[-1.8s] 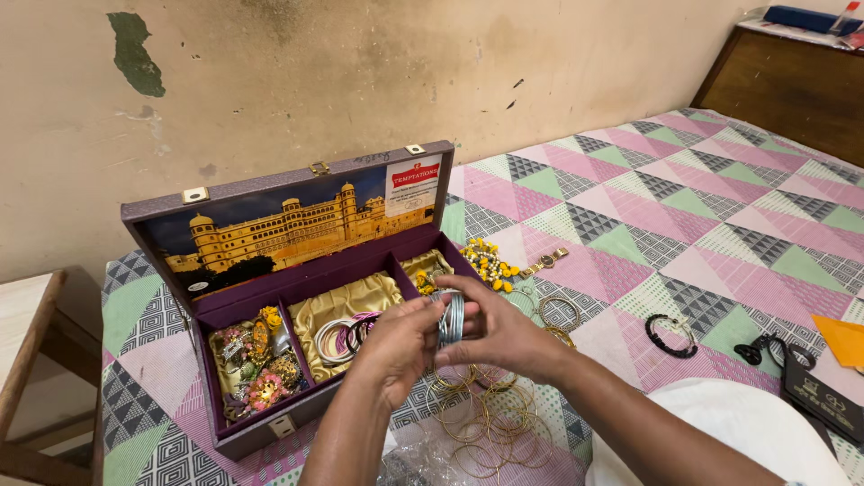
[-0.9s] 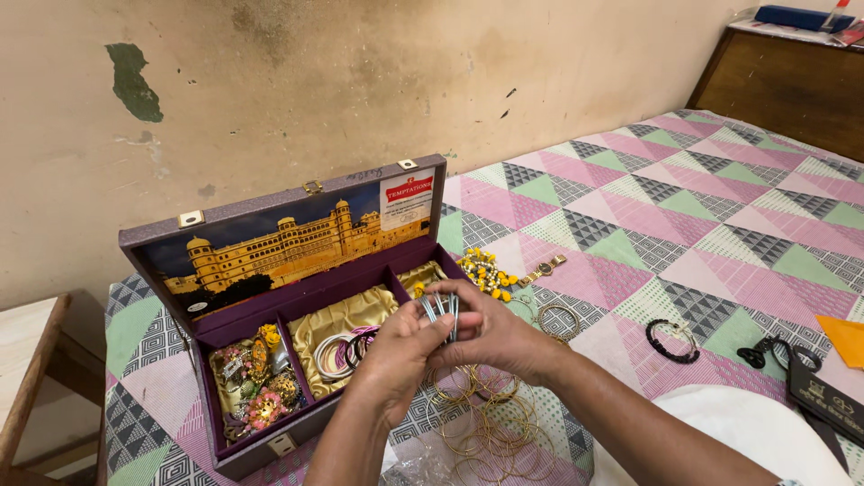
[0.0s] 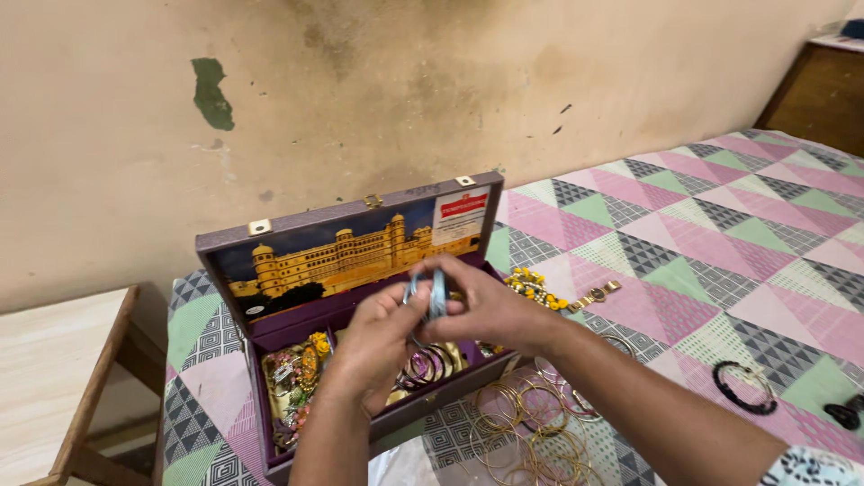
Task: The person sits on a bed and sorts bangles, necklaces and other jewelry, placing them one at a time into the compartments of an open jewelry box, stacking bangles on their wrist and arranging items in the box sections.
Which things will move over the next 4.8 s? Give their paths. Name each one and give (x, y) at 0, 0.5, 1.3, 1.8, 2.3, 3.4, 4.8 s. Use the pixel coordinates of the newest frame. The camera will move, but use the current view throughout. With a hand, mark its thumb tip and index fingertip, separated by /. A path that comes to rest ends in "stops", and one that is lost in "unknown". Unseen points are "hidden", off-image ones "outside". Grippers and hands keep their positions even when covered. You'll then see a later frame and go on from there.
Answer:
stack of light blue bangles: (432, 293) (399, 290) (418, 320) (428, 336) stops
stack of silver bangles: hidden hidden hidden hidden (567, 336) (579, 332) (523, 340)
left hand: (426, 287)/(448, 297) (391, 262)/(407, 268) (441, 314)/(420, 317) (499, 392)/(498, 390) (506, 406)/(501, 397) (536, 362)/(546, 373) (509, 308)/(533, 317)
right hand: (427, 337)/(414, 281) (387, 331)/(370, 290) (423, 360)/(415, 338) (517, 381)/(511, 381) (519, 407)/(518, 404) (580, 330)/(577, 319) (552, 332)/(543, 317)

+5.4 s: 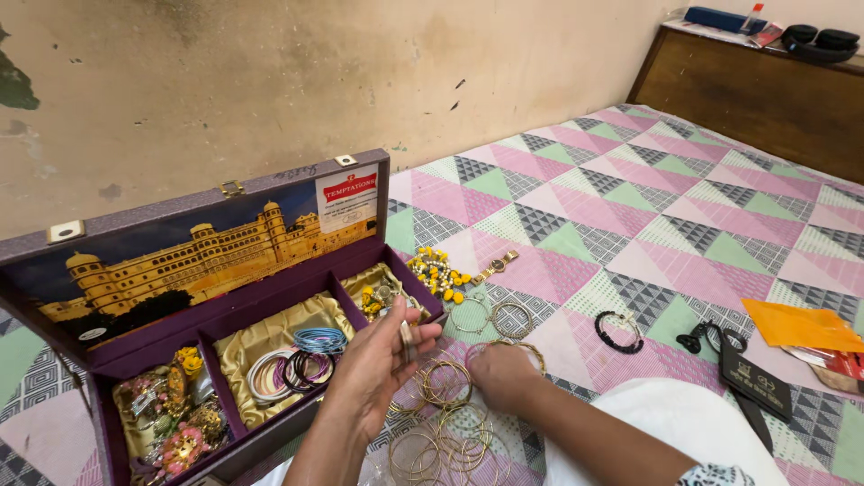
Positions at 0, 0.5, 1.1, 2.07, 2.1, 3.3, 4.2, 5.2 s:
stack of silver bangles: (408, 340) (409, 344) (410, 348) (395, 322) (394, 322) (363, 323) (377, 325) (366, 339)
left hand: (396, 301)/(421, 315) (401, 303)/(423, 321) (405, 307)/(425, 326) (384, 283)/(415, 306) (385, 285)/(415, 308) (353, 280)/(372, 294) (372, 282)/(391, 296) (356, 329)/(378, 316)
right hand: (487, 387)/(489, 382) (516, 350)/(514, 340) (478, 355)/(487, 355) (460, 322)/(465, 319) (461, 323)/(466, 319) (465, 412)/(451, 408) (456, 340)/(446, 326) (360, 389)/(351, 306)

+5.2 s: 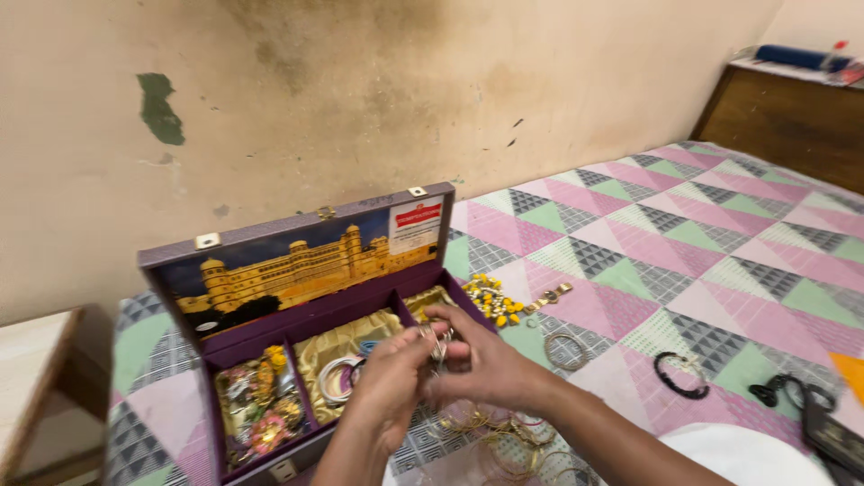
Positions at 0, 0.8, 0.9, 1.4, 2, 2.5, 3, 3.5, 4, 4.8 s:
stack of silver bangles: (436, 347) (408, 329) (401, 317) hidden hidden (351, 367) stops
thick stack of gold bangles: (473, 417) (473, 417) (473, 417) (473, 417) (473, 417) (484, 401) (506, 397) (476, 371) (480, 370) (467, 365)
left hand: (428, 336)/(446, 328) (404, 308)/(427, 311) (389, 293)/(414, 305) (341, 281)/(352, 286) (420, 335)/(427, 341) (466, 423)/(465, 424) (498, 389)/(494, 395) (457, 334)/(482, 346) (475, 353)/(488, 361) (470, 342)/(479, 350)
right hand: (431, 389)/(424, 316) (402, 357)/(392, 313) (393, 343)/(389, 309) (356, 377)/(348, 346) (456, 356)/(450, 364) (498, 422)/(494, 417) (510, 369)/(503, 373) (484, 408)/(476, 325) (476, 410)/(460, 336) (502, 422)/(506, 414)

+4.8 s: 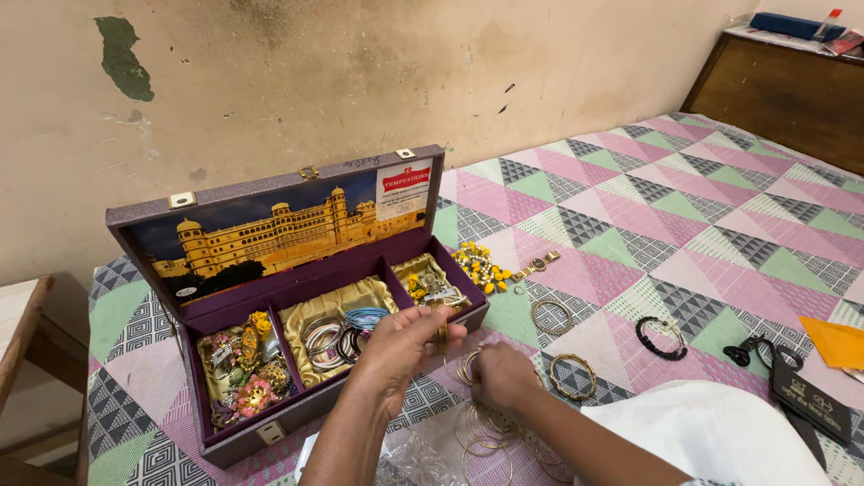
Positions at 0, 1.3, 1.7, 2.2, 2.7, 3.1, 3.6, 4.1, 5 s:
thick stack of gold bangles: (440, 331) (426, 323) (433, 328) (434, 325) (431, 321) (431, 323) (428, 318) stops
left hand: (443, 308)/(452, 316) (433, 309)/(439, 313) (432, 304)/(442, 312) (432, 295)/(447, 310) (430, 289)/(447, 308) (428, 291)/(441, 309) (413, 283)/(436, 299) (406, 273)/(445, 294) (407, 271)/(439, 289)
right hand: (476, 388)/(480, 380) (454, 350)/(451, 346) (465, 348)/(458, 345) (476, 373)/(468, 368) (513, 378)/(509, 369) (498, 378)/(493, 376) (472, 372)/(466, 375) (457, 328)/(454, 321) (478, 417)/(476, 414)

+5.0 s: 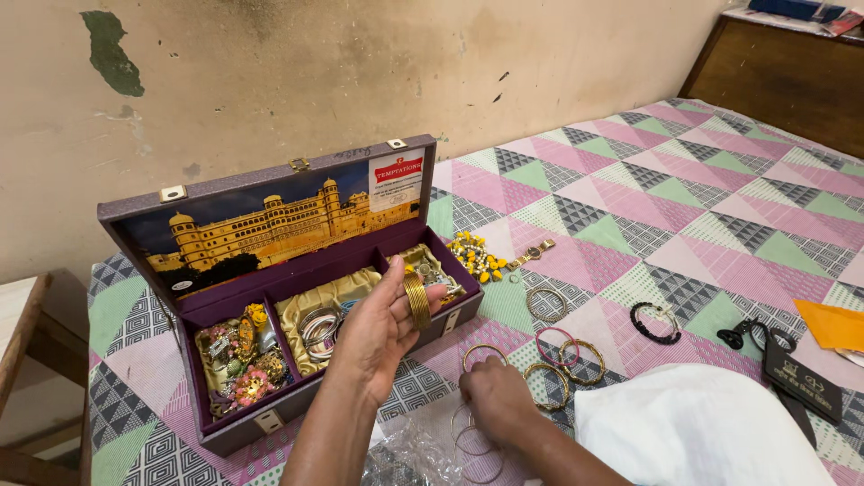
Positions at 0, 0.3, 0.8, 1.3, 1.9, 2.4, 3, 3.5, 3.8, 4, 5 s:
thick stack of gold bangles: (417, 301) (418, 304) (413, 302) (417, 309) (411, 301) (355, 273) (324, 269) (321, 280) (320, 288) (319, 293) (317, 317)
left hand: (394, 260)/(427, 277) (395, 264)/(423, 281) (387, 258)/(414, 274) (395, 262)/(419, 276) (386, 262)/(411, 280) (313, 230)/(359, 247) (271, 230)/(321, 244) (276, 240)/(303, 262) (273, 233)/(285, 253) (274, 233)/(286, 251) (456, 398)/(464, 385)
right hand: (473, 402)/(471, 400) (473, 346)/(476, 351) (461, 327)/(459, 318) (490, 398)/(486, 396) (429, 315)/(433, 310) (376, 307)/(366, 225) (296, 303)/(289, 247) (297, 309)/(276, 275) (299, 340)/(283, 300) (290, 345)/(282, 309) (500, 396)/(496, 384)

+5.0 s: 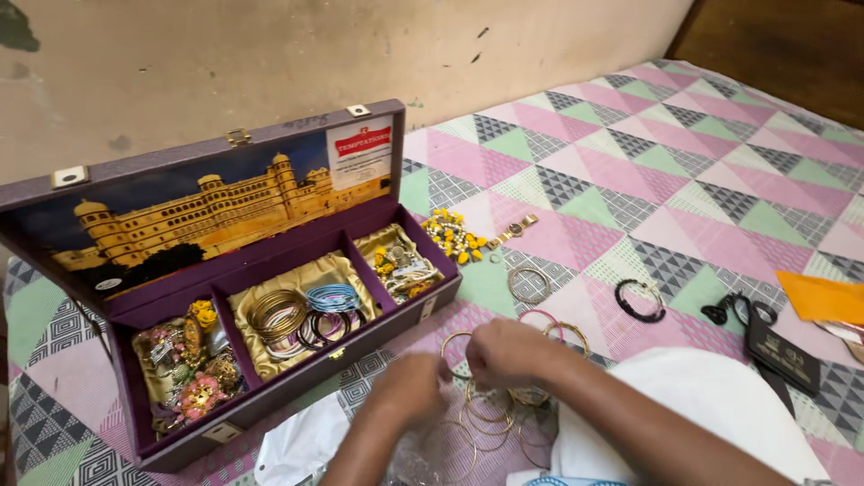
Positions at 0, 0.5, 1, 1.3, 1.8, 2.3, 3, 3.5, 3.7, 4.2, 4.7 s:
small bunch of thin gold bangles: (483, 418) (483, 432) (469, 396) (461, 374) (446, 335) (428, 347) (427, 326) (393, 307) (393, 312) (370, 315) (380, 310)
clear plastic bag: (425, 456) (425, 456) (425, 456) (425, 456) (425, 456) (425, 456) (425, 456) (425, 456) (425, 456) outside (395, 443)
left hand: (436, 395)/(445, 379) (442, 411)/(439, 404) (415, 340)/(420, 323) (423, 351)/(421, 324) (426, 309)/(431, 320) (436, 318)/(418, 297) (420, 291)/(422, 289) (402, 272)/(401, 268) (397, 270)/(397, 267) (375, 268)/(379, 267) (345, 251)/(365, 266)
right hand: (483, 392)/(479, 377) (488, 404)/(486, 394) (481, 394)/(479, 381) (475, 426)/(486, 406) (460, 329)/(468, 334) (514, 418)/(500, 408) (449, 327)/(448, 323) outside/(527, 474) (521, 451)/(536, 446) (409, 410)/(409, 405) (434, 298)/(436, 300)

